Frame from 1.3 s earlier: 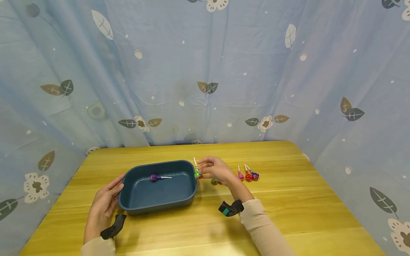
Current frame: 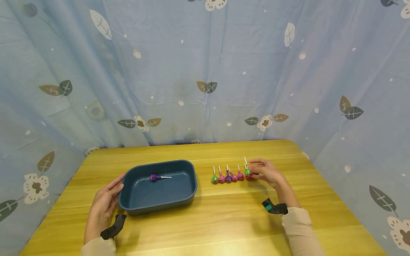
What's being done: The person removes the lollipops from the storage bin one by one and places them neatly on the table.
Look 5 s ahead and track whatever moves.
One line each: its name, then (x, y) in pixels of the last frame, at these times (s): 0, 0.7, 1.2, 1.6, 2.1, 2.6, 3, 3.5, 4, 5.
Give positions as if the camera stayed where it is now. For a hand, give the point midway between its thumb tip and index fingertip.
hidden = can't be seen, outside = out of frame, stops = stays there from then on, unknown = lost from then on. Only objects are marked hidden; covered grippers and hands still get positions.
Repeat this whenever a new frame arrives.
green lollipop: (247, 171) (261, 170) (261, 173) stops
right hand: (248, 165) (261, 164) (261, 167) (261, 168) (262, 168) (264, 163) (256, 160) (234, 158) (201, 161) (159, 175)

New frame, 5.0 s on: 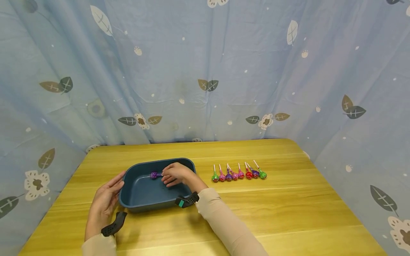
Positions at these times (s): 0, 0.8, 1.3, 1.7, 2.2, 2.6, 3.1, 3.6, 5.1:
purple lollipop: (155, 175) (156, 188) (161, 191) (163, 189) (170, 178) (181, 169) (195, 163) (221, 163) (269, 170)
right hand: (159, 174) (158, 180) (157, 186) (158, 183) (166, 172) (179, 163) (194, 158) (219, 157) (267, 165)

